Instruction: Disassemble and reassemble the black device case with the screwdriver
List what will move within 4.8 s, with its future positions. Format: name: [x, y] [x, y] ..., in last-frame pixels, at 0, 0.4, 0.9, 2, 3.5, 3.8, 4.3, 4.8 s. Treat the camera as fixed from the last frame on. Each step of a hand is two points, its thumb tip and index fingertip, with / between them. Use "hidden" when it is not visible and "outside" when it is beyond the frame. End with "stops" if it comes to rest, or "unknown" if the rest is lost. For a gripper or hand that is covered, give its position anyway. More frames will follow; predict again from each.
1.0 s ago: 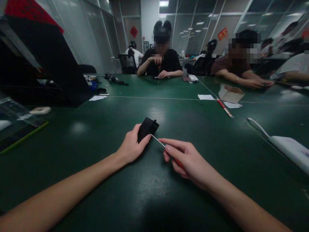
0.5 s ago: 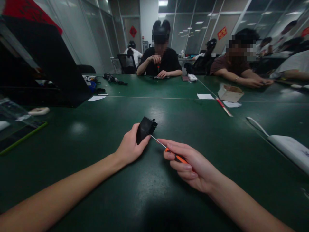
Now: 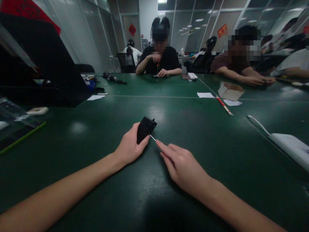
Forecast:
black device case with circuit board: [146, 130] [145, 129] [146, 129] [140, 125] [137, 125] [143, 129] [142, 129] [139, 127]
black case cover: [151, 131] [150, 131] [147, 130] [140, 124] [138, 123] [143, 127] [144, 128] [139, 125]
orange and black screwdriver: [169, 155] [172, 155] [174, 152] [169, 149] [162, 152] [161, 154] [165, 151] [168, 145]
left hand: [149, 136]/[145, 125] [149, 135]/[145, 126] [149, 136]/[145, 123] [136, 119]/[145, 124] [134, 119]/[141, 123] [138, 121]/[148, 126] [138, 121]/[145, 126] [135, 120]/[143, 125]
right hand: [164, 154]/[155, 141] [164, 145]/[155, 139] [168, 143]/[158, 138] [164, 151]/[157, 140] [156, 154]/[149, 144] [154, 153]/[147, 144] [160, 152]/[152, 142] [163, 148]/[157, 139]

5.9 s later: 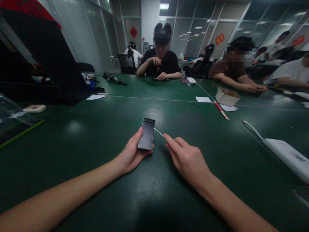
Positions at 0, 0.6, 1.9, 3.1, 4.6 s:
black device case with circuit board: [146, 134] [147, 138] [152, 139] [147, 137] [148, 142]
black case cover: [147, 134] [150, 138] [157, 139] [169, 137] [167, 141]
orange and black screwdriver: [172, 143] [160, 149] [170, 152] [164, 138] [164, 138]
left hand: [143, 128]/[152, 133] [144, 134]/[151, 134] [155, 139]/[156, 132] [150, 134]/[154, 131] [152, 134]/[154, 132]
right hand: [168, 147]/[163, 136] [160, 151]/[154, 138] [156, 153]/[161, 132] [176, 133]/[168, 130] [171, 136]/[162, 134]

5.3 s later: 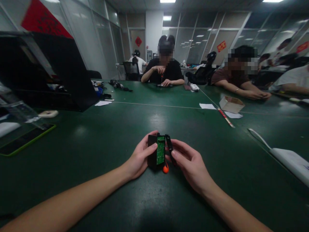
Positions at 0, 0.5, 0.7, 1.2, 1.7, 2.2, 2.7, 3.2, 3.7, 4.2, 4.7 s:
black device case with circuit board: [156, 151] [156, 155] [157, 156] [155, 154] [155, 153] [156, 152] [158, 151] [161, 147] [162, 145] [161, 147] [164, 145]
black case cover: [170, 149] [164, 154] [164, 153] [161, 156] [159, 157] [158, 154] [160, 151] [162, 146] [162, 145] [161, 147] [164, 144]
left hand: [158, 143]/[158, 132] [160, 147]/[159, 137] [161, 149]/[158, 138] [162, 151]/[159, 140] [157, 142]/[159, 136] [155, 140]/[160, 137] [162, 149]/[166, 140] [164, 153]/[167, 142] [165, 157]/[171, 144] [163, 150]/[170, 145] [165, 158]/[172, 149]
right hand: [172, 151]/[170, 140] [166, 158]/[164, 146] [165, 158]/[163, 145] [163, 162]/[159, 147] [158, 168]/[159, 148] [158, 169]/[158, 148] [163, 166]/[161, 146] [165, 159]/[161, 145] [166, 159]/[161, 148] [163, 163]/[160, 148] [165, 161]/[163, 148]

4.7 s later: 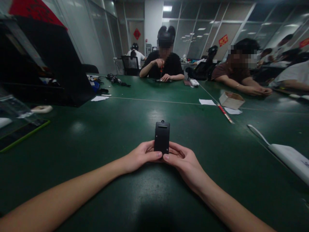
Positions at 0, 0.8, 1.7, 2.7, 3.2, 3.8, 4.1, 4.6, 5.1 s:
black device case with circuit board: [162, 140] [157, 146] [155, 149] [153, 150] [155, 150] [155, 150] [155, 149] [155, 150] [152, 148]
black case cover: [162, 140] [157, 146] [155, 149] [153, 150] [155, 150] [155, 150] [155, 149] [155, 150] [152, 148]
left hand: [163, 154]/[170, 145] [159, 146]/[167, 142] [163, 151]/[165, 141] [163, 151]/[164, 143] [164, 151]/[164, 141] [163, 151]/[164, 141] [163, 151]/[165, 141] [165, 160]/[169, 150] [161, 151]/[165, 149]
right hand: [163, 157]/[161, 144] [159, 161]/[159, 148] [155, 162]/[155, 150] [152, 161]/[154, 149] [153, 163]/[154, 148] [152, 165]/[152, 151] [152, 163]/[151, 153] [152, 165]/[151, 154] [152, 160]/[150, 154]

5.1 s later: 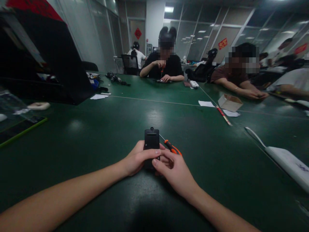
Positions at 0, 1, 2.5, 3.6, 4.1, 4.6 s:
black device case with circuit board: [152, 149] [143, 133] [140, 130] [144, 132] stops
black case cover: [152, 149] [143, 133] [144, 135] [148, 137] stops
orange and black screwdriver: [169, 144] [174, 146] [169, 160] [167, 161] [168, 161] [173, 171]
left hand: [161, 152]/[165, 149] [149, 131]/[151, 132] [150, 135]/[146, 129] [152, 137]/[148, 133] stops
right hand: [152, 160]/[150, 154] [171, 144]/[167, 148] [164, 159]/[156, 152] [165, 164]/[156, 150] [168, 163]/[158, 150] [160, 158]/[154, 158]

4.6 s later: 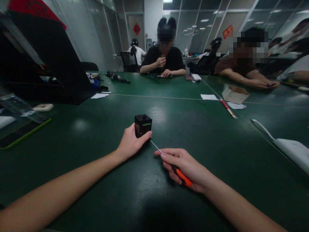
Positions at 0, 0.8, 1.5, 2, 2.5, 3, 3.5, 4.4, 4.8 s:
black device case with circuit board: [143, 128] [143, 127] [143, 128] [145, 128] [144, 127] [145, 128] [146, 130] [150, 131] [150, 131]
black case cover: [146, 131] [146, 130] [146, 130] [149, 131] [147, 129] [148, 130] [149, 132] [154, 134] [154, 134]
orange and black screwdriver: [172, 166] [168, 157] [171, 157] [171, 158] [169, 154] [170, 154] [167, 155] [173, 156] [171, 157]
left hand: [152, 132]/[148, 129] [151, 131]/[147, 129] [151, 130]/[146, 127] [152, 133]/[147, 126] [151, 131]/[147, 125] [153, 131]/[148, 127] [153, 134]/[147, 127] [153, 138]/[155, 118] [153, 138]/[156, 119]
right hand: [159, 154]/[153, 153] [164, 155]/[155, 147] [166, 149]/[158, 144] [166, 150]/[157, 145] [169, 159]/[158, 145] [164, 149]/[158, 142] [160, 151]/[154, 145] [165, 151]/[157, 149] [168, 155]/[156, 146]

